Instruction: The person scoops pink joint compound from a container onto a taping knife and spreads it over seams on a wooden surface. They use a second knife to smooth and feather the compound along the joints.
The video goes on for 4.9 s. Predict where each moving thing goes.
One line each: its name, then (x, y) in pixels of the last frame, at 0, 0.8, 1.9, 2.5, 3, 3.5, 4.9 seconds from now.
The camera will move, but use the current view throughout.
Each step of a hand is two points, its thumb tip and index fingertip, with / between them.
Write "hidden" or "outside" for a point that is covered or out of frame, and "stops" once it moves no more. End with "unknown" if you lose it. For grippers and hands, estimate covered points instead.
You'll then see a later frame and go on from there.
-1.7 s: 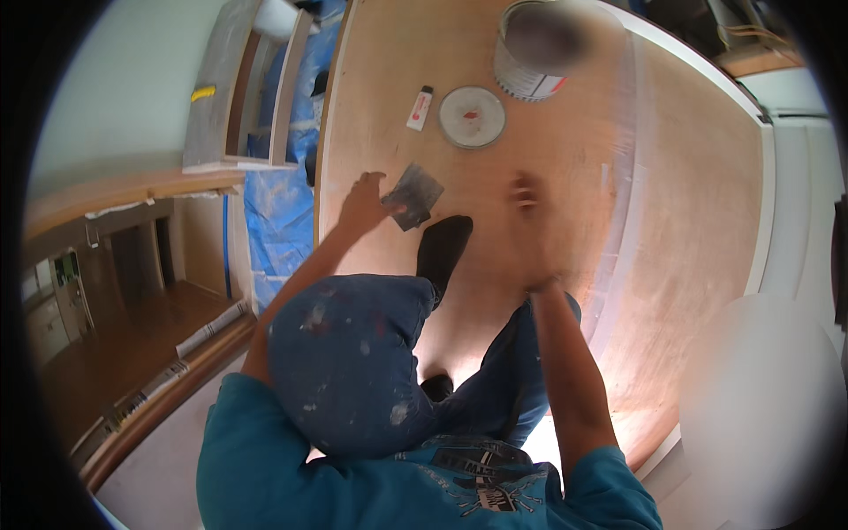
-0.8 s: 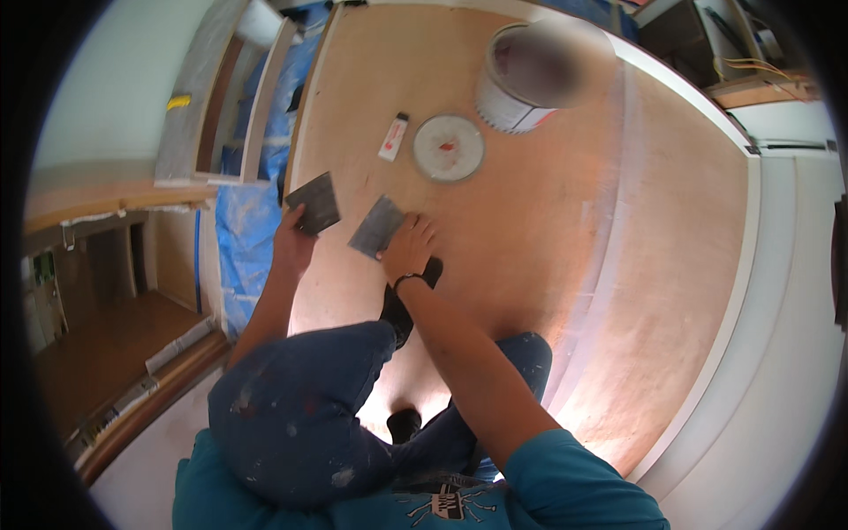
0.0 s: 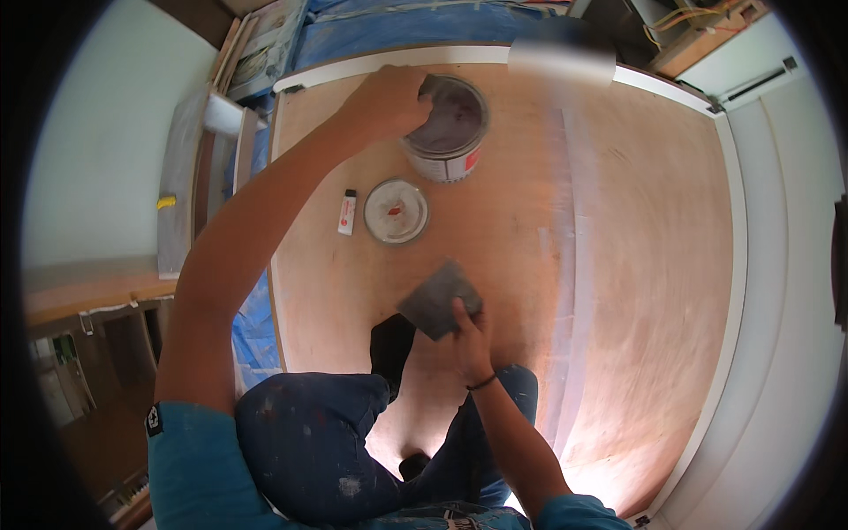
small dark metal scraper: (427, 90) hidden (413, 53) (427, 80) (410, 75) (371, 121) (509, 215)
large grey metal scraper: (439, 301) (510, 345) (490, 128) (474, 106) (511, 125) (610, 100) (586, 197)
left hand: (430, 100)/(411, 91) (400, 89)/(399, 77) (398, 56)/(393, 45) (381, 129)/(407, 94) (366, 116)/(415, 91) (301, 79)/(347, 62) (454, 286)/(516, 289)
right hand: (459, 301)/(459, 288) (525, 341)/(524, 326) (523, 115)/(507, 109) (517, 87)/(476, 69) (583, 109)/(530, 75) (719, 140)/(663, 58) (629, 191)/(575, 155)

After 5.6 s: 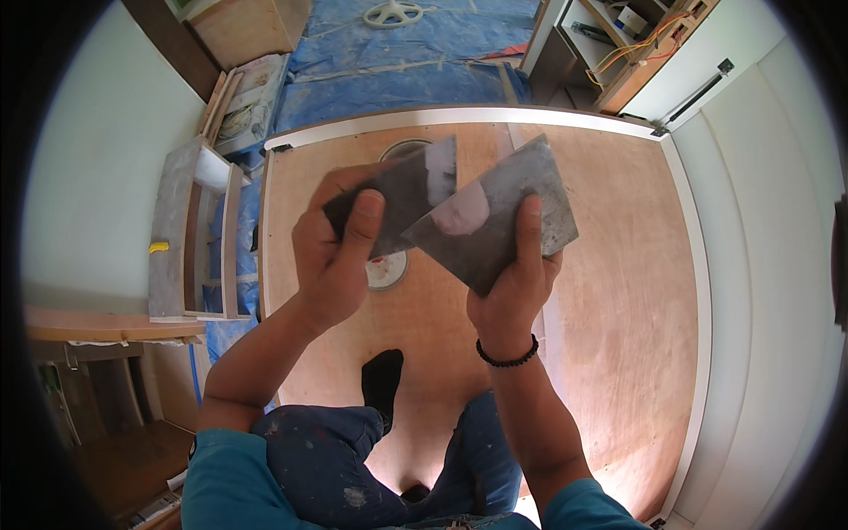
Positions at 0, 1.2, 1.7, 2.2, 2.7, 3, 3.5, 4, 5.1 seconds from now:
small dark metal scraper: (395, 201) (363, 273) (362, 269) (359, 270) (472, 242) (622, 307) (707, 374) (710, 482) outside
large grey metal scraper: (497, 216) (546, 289) (549, 290) (546, 296) (542, 273) (647, 301) (681, 384) (666, 524) outside
left hand: (366, 194)/(388, 167) (362, 288)/(369, 266) (363, 284)/(371, 263) (356, 280)/(359, 263) (431, 269)/(468, 230) (574, 313)/(635, 294) (687, 361)/(715, 382) (704, 457)/(704, 491) outside
right hand: (541, 203)/(528, 188) (583, 287)/(564, 274) (586, 289)/(566, 273) (582, 295)/(562, 279) (593, 284)/(560, 255) (665, 341)/(648, 301) (688, 414)/(686, 379) outside/(681, 528) outside

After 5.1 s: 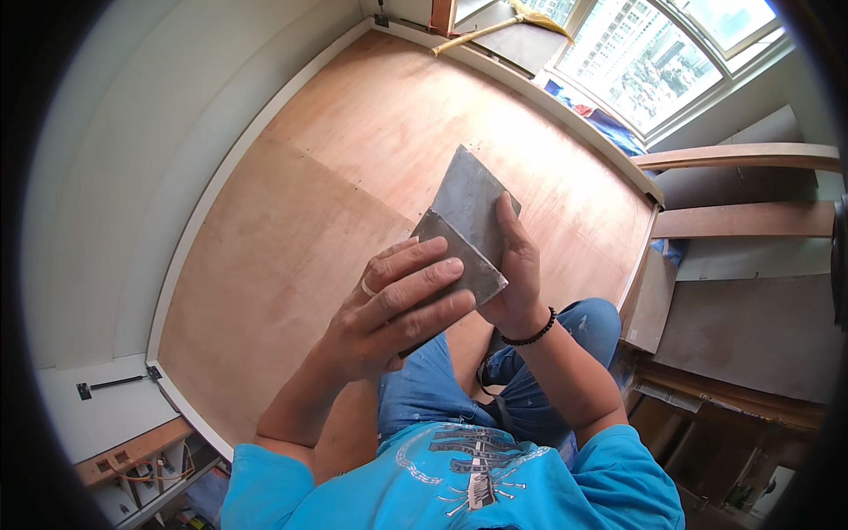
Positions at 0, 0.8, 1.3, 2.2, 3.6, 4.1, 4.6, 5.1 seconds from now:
small dark metal scraper: (453, 262) (428, 236) (450, 236) (520, 263) (514, 243) (465, 238) (484, 215) (528, 251)
large grey metal scraper: (473, 205) (483, 284) (522, 238) (563, 220) (538, 217) (564, 204) (511, 266) (555, 212)
left hand: (434, 320)/(462, 296) (406, 233)/(412, 213) (427, 269)/(467, 249) (510, 259)/(539, 217) (495, 279)/(530, 265) (436, 219)/(442, 204) (462, 191)/(471, 185) (504, 296)/(541, 288)
right hand: (511, 199)/(460, 197) (523, 247)/(475, 259) (567, 215)/(524, 207) (585, 255)/(569, 201) (580, 194)/(542, 183) (627, 208)/(582, 176) (563, 227)/(514, 232) (591, 217)/(557, 203)

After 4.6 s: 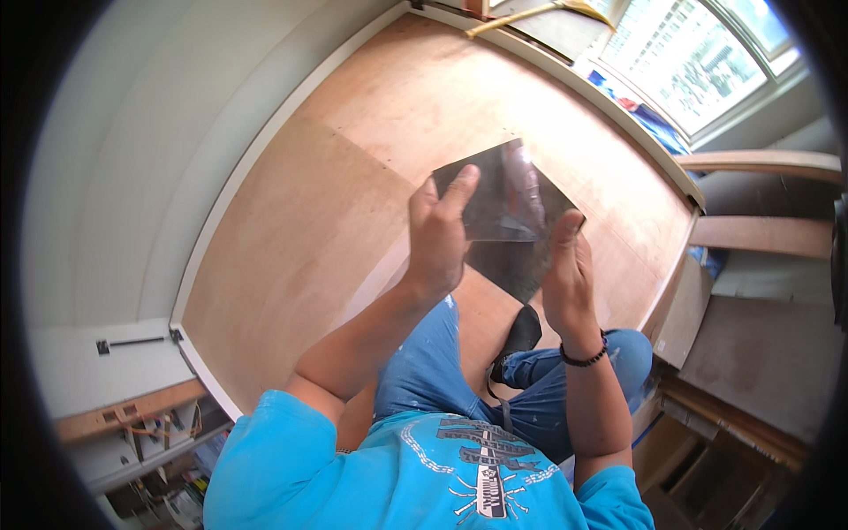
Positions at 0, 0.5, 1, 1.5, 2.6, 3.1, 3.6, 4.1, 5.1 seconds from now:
small dark metal scraper: (490, 195) (531, 238) (471, 235) (536, 260) (446, 171) (435, 204) (468, 168) (455, 179) (497, 224)
large grey metal scraper: (517, 254) (572, 197) (584, 207) (552, 200) (552, 218) (575, 209) (527, 224) (561, 199) (541, 223)
left hand: (466, 168)/(478, 162) (502, 287)/(540, 282) (444, 215)/(456, 210) (505, 305)/(535, 285) (410, 147)/(441, 147) (417, 186)/(430, 175) (453, 187)/(456, 162) (433, 216)/(463, 181) (484, 253)/(527, 236)
right hand: (576, 214)/(526, 218) (614, 206)/(574, 188) (640, 221)/(597, 181) (603, 206)/(549, 189) (596, 196)/(556, 181) (638, 215)/(596, 184) (584, 203)/(532, 216) (621, 201)/(577, 175) (577, 170)/(537, 197)

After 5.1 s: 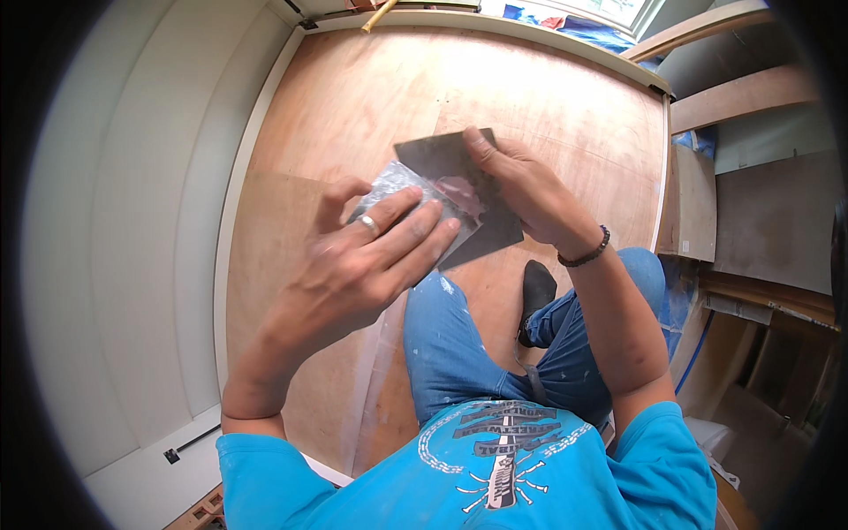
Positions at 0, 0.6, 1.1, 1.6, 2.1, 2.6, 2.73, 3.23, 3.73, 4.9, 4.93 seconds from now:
small dark metal scraper: (413, 215) (416, 231) (398, 204) (366, 210) (345, 163) (406, 202) (377, 194) (399, 189) (352, 164) (408, 238) (424, 239)
large grey metal scraper: (466, 189) (465, 209) (455, 187) (483, 127) (432, 221) (468, 177) (477, 172) (458, 232) (486, 163) (457, 169) (456, 169)
left hand: (415, 248)/(448, 213) (413, 290)/(441, 266) (399, 252)/(419, 228) (319, 212)/(332, 194) (294, 181)/(308, 163) (410, 247)/(428, 229) (376, 230)/(398, 210) (358, 154)/(395, 152) (323, 190)/(318, 168) (400, 281)/(390, 256) (435, 290)/(434, 274)
right hand: (476, 118)/(454, 164) (448, 147)/(441, 188) (485, 113)/(432, 134) (569, 108)/(500, 88) (473, 166)/(433, 182) (520, 129)/(458, 131) (530, 124)/(472, 124) (472, 156)/(421, 175) (542, 134)/(507, 118) (501, 146)/(444, 160) (502, 143)/(441, 158)

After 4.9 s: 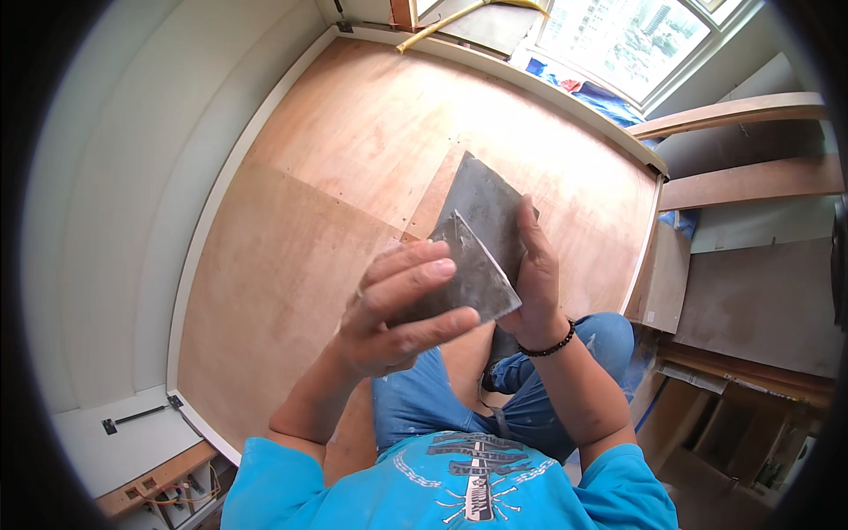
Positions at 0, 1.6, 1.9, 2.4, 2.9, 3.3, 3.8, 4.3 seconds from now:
small dark metal scraper: (461, 273) (267, 199) (283, 180) (290, 181) (277, 167) (300, 175) (370, 209) (321, 181)
large grey metal scraper: (485, 212) (443, 156) (424, 145) (424, 143) (421, 143) (421, 144) (422, 143) (386, 172)
left hand: (457, 321)/(470, 307) (265, 205)/(262, 194) (272, 187)/(282, 172) (279, 197)/(294, 179) (273, 179)/(275, 166) (300, 186)/(298, 174) (369, 217)/(364, 200) (321, 188)/(316, 178)
right hand: (532, 199)/(473, 199) (455, 146)/(441, 146) (428, 135)/(411, 135) (429, 134)/(414, 128) (426, 134)/(413, 127) (427, 134)/(412, 129) (427, 133)/(412, 129) (398, 150)/(384, 158)

